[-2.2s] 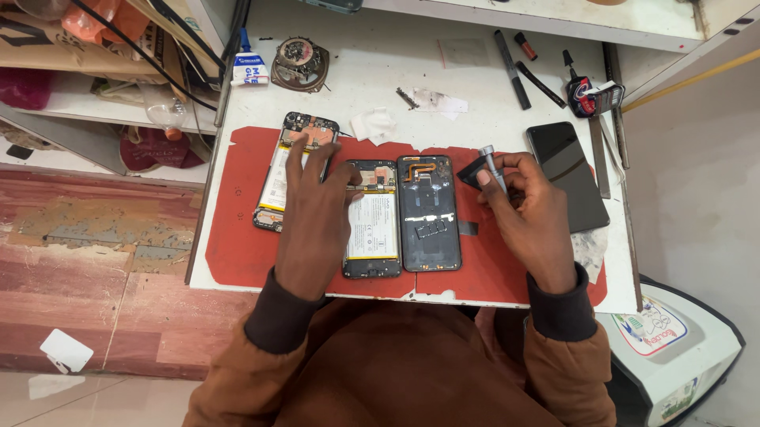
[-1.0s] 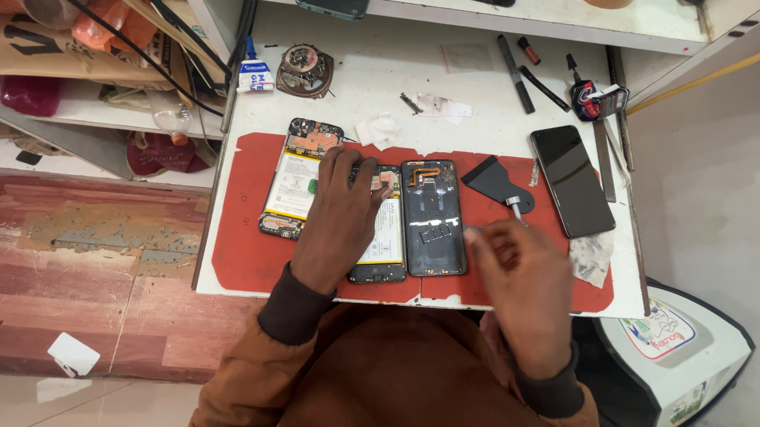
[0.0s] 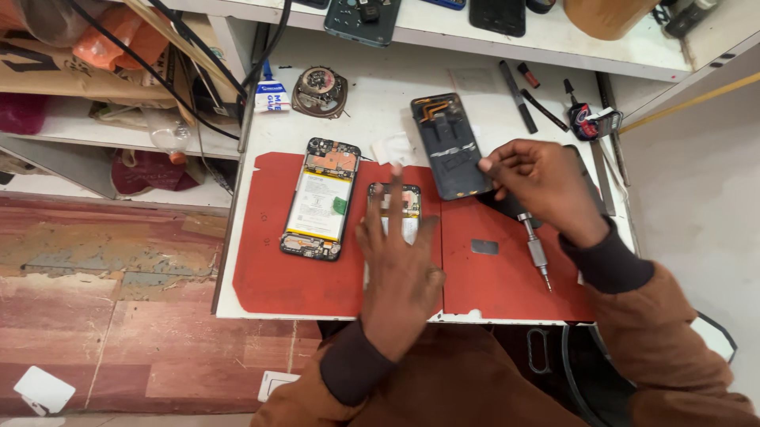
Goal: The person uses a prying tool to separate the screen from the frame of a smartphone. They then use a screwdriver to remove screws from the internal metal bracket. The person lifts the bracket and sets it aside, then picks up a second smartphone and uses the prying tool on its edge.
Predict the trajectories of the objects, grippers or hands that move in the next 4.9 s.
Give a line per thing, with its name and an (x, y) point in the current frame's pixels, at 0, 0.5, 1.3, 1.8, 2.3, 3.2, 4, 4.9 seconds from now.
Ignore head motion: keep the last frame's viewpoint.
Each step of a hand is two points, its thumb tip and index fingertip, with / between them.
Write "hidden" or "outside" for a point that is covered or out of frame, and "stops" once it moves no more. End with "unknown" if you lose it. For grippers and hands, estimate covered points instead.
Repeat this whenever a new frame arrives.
black phone back cover: (451, 147) (452, 176) (418, 174) (418, 174) (418, 174) hidden hidden hidden
opened black phone with white battery: (392, 231) (370, 235) (421, 201) (436, 202) (426, 206) (379, 235) (324, 217) (319, 220)
opened phone with green sticker: (321, 199) (321, 199) (321, 199) (321, 199) (330, 200) (311, 198) (392, 26) outside
left hand: (431, 271)/(427, 221) (398, 260)/(425, 210) (454, 242)/(485, 198) (461, 262)/(454, 204) (366, 237)/(329, 190) (338, 248)/(280, 165) (417, 90)/outside (392, 13)/outside
right hand: (487, 166)/(488, 169) (477, 195)/(480, 197) (476, 235)/(476, 224) (463, 240)/(462, 210) (418, 277)/(464, 188) (356, 291)/(402, 213) (295, 274)/(333, 201) (308, 295)/(333, 217)

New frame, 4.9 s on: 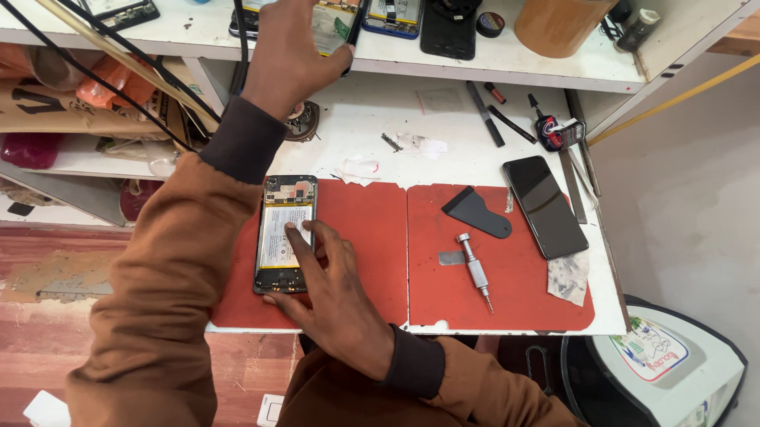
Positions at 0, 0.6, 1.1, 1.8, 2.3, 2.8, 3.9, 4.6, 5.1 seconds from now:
opened black phone with white battery: (286, 234) (281, 232) (277, 232) (264, 233) stops
opened phone with green sticker: (334, 24) (323, 30) (323, 30) (323, 30) (330, 28) (329, 26) (316, 54) stops
left hand: (344, 49)/outside (298, 221)/(279, 179) (305, 243)/(279, 203) (304, 99)/(303, 76) (335, 85)/(335, 70) (336, 82)/(332, 72) (629, 130)/(652, 104) outside (353, 157)/(350, 118)
right hand: (268, 300)/(292, 229) (285, 297)/(300, 223) (295, 288)/(331, 206) (299, 280)/(326, 213) (297, 280)/(320, 216) (295, 286)/(316, 221) (301, 285)/(304, 249) (304, 313)/(315, 261) (430, 289)/(406, 253)

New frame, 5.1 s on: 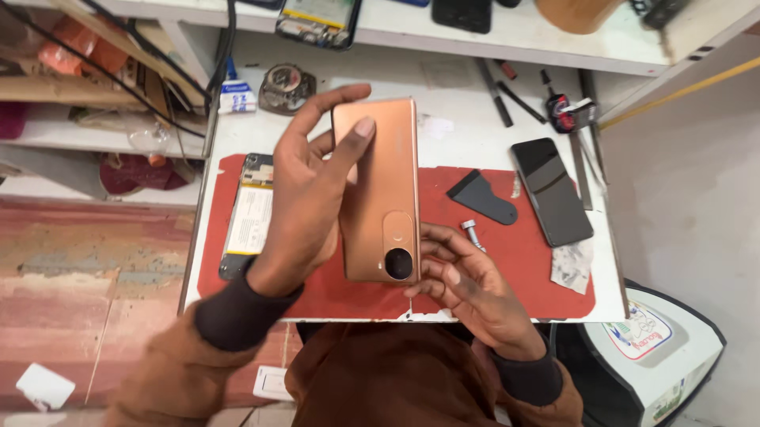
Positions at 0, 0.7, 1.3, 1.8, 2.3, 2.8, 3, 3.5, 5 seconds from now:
silver precision screwdriver: (475, 241) (485, 236) hidden hidden (481, 203) stops
copper-colored smartphone: (379, 191) (377, 204) (373, 180) (389, 181) (382, 184) (357, 180) (358, 180) (395, 191) (402, 178)
small flat metal prying blade: (459, 237) (459, 237) (453, 236) (455, 240) (455, 238) (457, 242) (455, 252) (485, 183) (445, 173)
left hand: (369, 126)/(365, 85) (407, 188)/(376, 137) (404, 180)/(366, 129) (414, 188)/(384, 127) (405, 185)/(370, 131) (398, 180)/(337, 120) (395, 176)/(339, 124) (425, 191)/(390, 125) (428, 193)/(399, 128)
right hand: (441, 267)/(417, 230) (487, 250)/(501, 234) (460, 231)/(455, 217) (457, 237)/(458, 220) (459, 242)/(463, 233) (461, 245)/(473, 236) (464, 253)/(472, 245) (499, 196)/(495, 182) (445, 171)/(447, 157)

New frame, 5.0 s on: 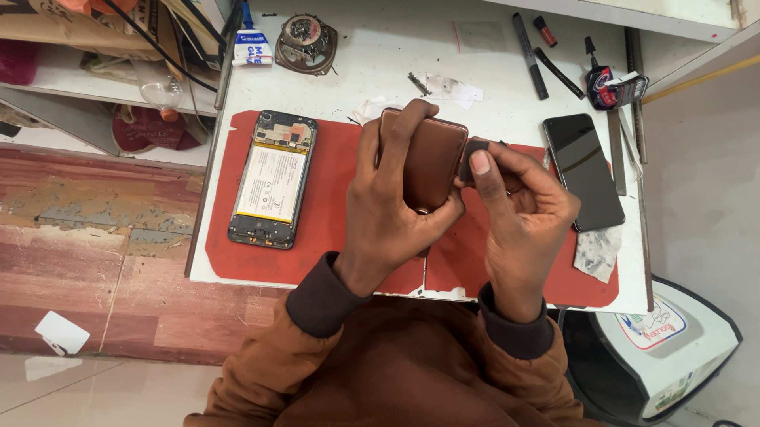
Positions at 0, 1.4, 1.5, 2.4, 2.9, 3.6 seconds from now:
copper-colored smartphone: (425, 168) (438, 184) (439, 184) (458, 196) (458, 197) (464, 196)
small flat metal prying blade: (473, 160) (489, 186) (489, 187) (503, 191) (498, 191) (509, 190)
left hand: (454, 186)/(428, 107) (462, 213)/(450, 139) (462, 212)/(449, 139) (471, 228)/(478, 158) (473, 232)/(484, 162) (487, 223)/(491, 172)
right hand: (478, 162)/(482, 145) (492, 190)/(503, 182) (490, 194)/(500, 185) (506, 198)/(521, 182) (502, 199)/(521, 177) (513, 192)/(529, 181)

